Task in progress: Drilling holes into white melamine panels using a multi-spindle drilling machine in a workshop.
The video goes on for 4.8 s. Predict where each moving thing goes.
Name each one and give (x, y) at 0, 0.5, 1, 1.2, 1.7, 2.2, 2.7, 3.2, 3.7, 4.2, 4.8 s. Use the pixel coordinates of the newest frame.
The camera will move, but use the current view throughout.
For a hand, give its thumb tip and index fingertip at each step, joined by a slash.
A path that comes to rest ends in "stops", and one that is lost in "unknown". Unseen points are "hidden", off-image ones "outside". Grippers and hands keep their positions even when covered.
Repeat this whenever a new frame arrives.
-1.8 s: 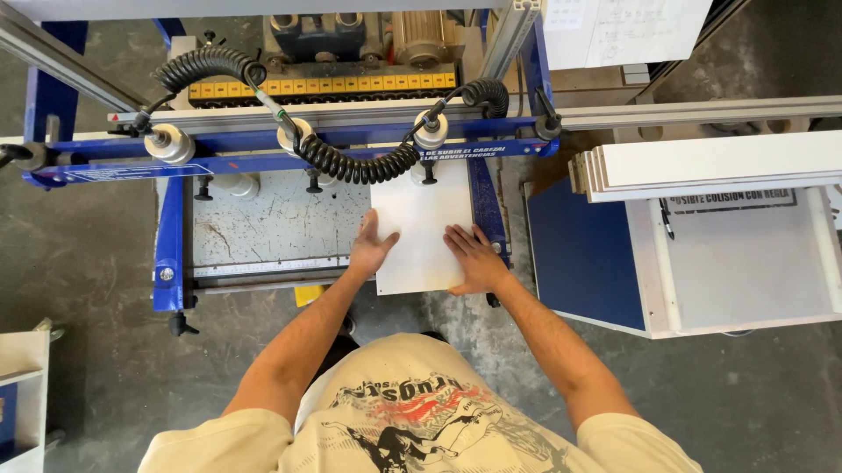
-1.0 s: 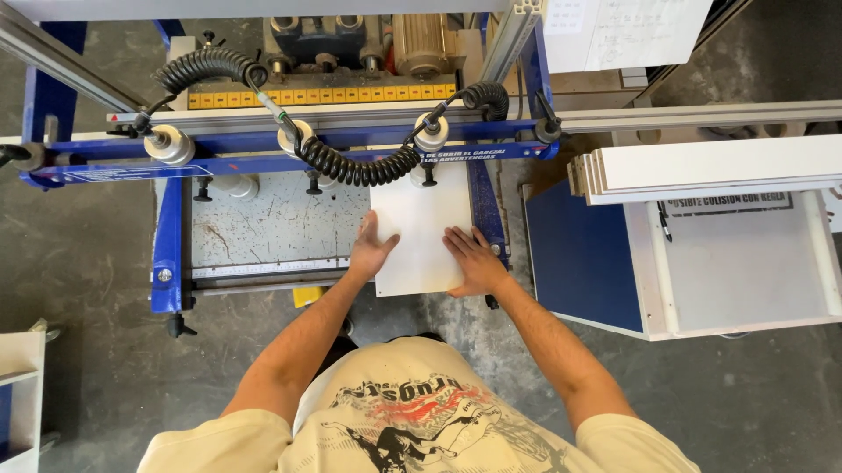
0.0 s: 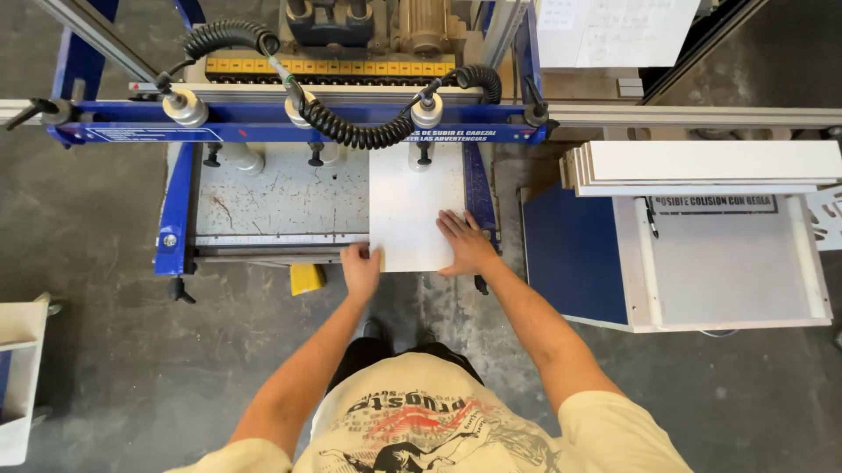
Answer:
white melamine panel: (416, 204) (415, 208) (391, 252) (387, 290) (379, 427) outside outside outside outside outside outside
left hand: (378, 251)/(369, 249) (373, 267)/(361, 266) (350, 262)/(348, 274) (340, 305)/(350, 313) (366, 452)/(363, 467) outside outside outside outside outside outside
right hand: (441, 275)/(436, 223) (436, 296)/(451, 300) (423, 270)/(429, 279) (425, 310)/(429, 314) (404, 427)/(420, 417) outside outside outside outside outside outside

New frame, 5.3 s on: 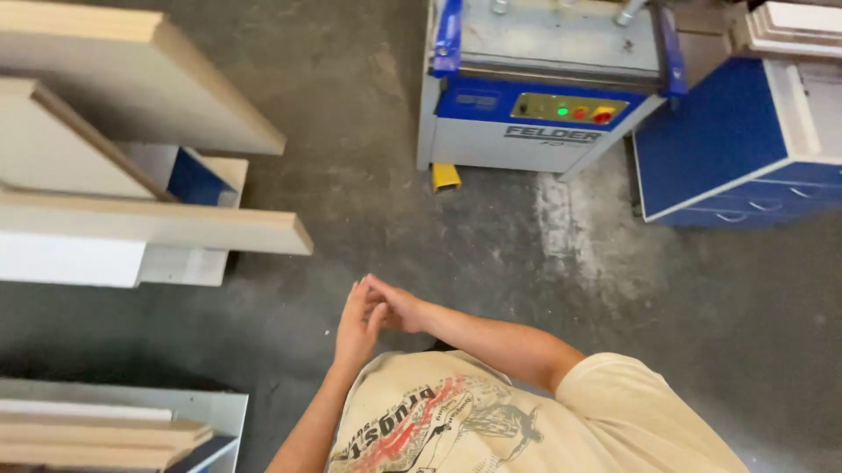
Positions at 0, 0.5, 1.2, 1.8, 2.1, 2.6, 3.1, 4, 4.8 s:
left hand: (385, 305)/(370, 280) (512, 151)/(525, 166) (533, 66)/(531, 70) (549, 49)/(547, 53) (515, 79)/(501, 83) (533, 16)/(534, 30) (536, 24)/(533, 34) (566, 25)/(563, 37) (538, 26)/(535, 40)
right hand: (367, 276)/(359, 300) (496, 221)/(509, 179) (587, 100)/(591, 117) outside outside (549, 57)/(541, 45) (650, 4)/(650, 7) unknown

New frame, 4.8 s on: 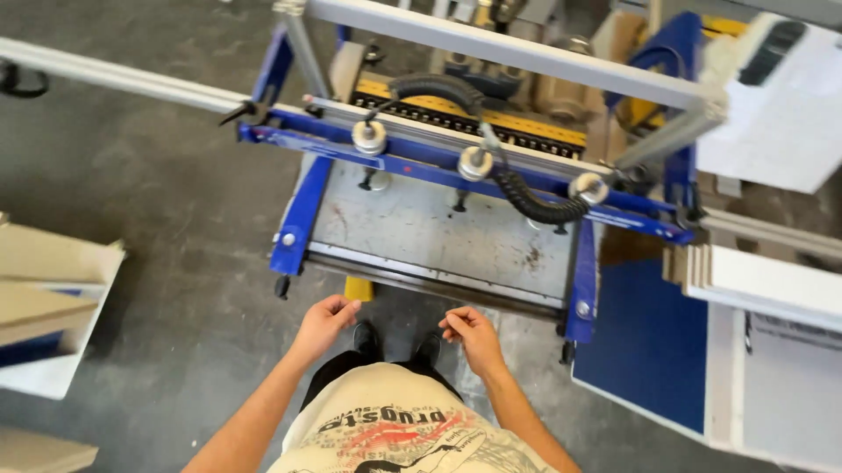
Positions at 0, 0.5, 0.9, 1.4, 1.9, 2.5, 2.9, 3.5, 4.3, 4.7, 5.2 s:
blue and white rolling drawer cabinet: (730, 368) (730, 368) (730, 368) (757, 374) (739, 366) (724, 357) (704, 363) (670, 355) (669, 311) stops
left hand: (358, 303)/(352, 320) (404, 324)/(397, 335) (585, 383)/(570, 384) (737, 393)/(690, 364) (757, 367)/(701, 342) (738, 364)/(693, 356) (727, 370)/(680, 359) (695, 373)/(653, 365) (638, 422)/(612, 404) outside (257, 414)/(257, 405)
right hand: (450, 317)/(447, 319) (503, 339)/(495, 342) (713, 437)/(704, 434) (822, 417)/(815, 417) outside outside outside outside (790, 411)/(798, 400) (545, 398)/(546, 394) (316, 313)/(321, 312)

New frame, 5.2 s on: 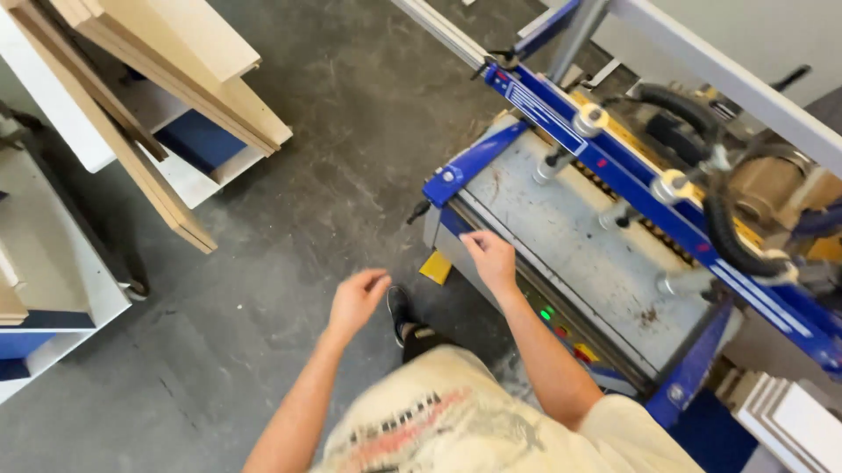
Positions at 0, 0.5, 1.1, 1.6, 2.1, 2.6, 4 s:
left hand: (387, 280)/(386, 275) (325, 72)/(324, 74) outside outside outside outside outside
right hand: (465, 238)/(466, 241) (407, 71)/(409, 73) outside outside outside outside outside

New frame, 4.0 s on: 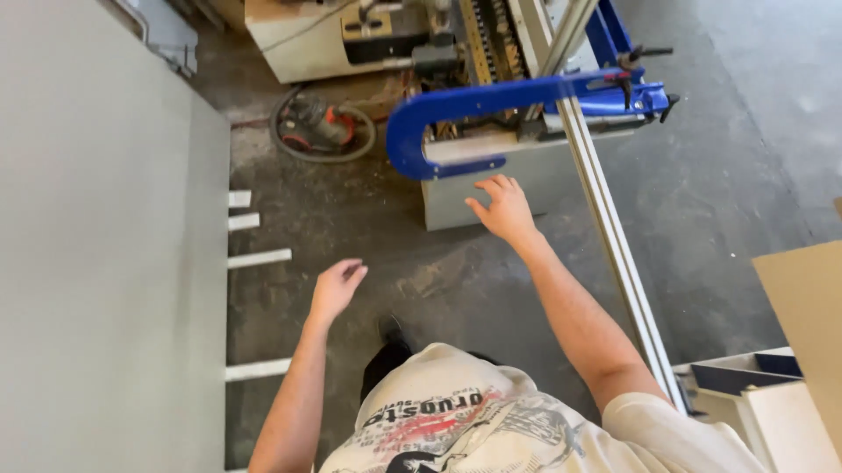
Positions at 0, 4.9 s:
right hand: (469, 202)/(476, 188) (456, 6)/outside

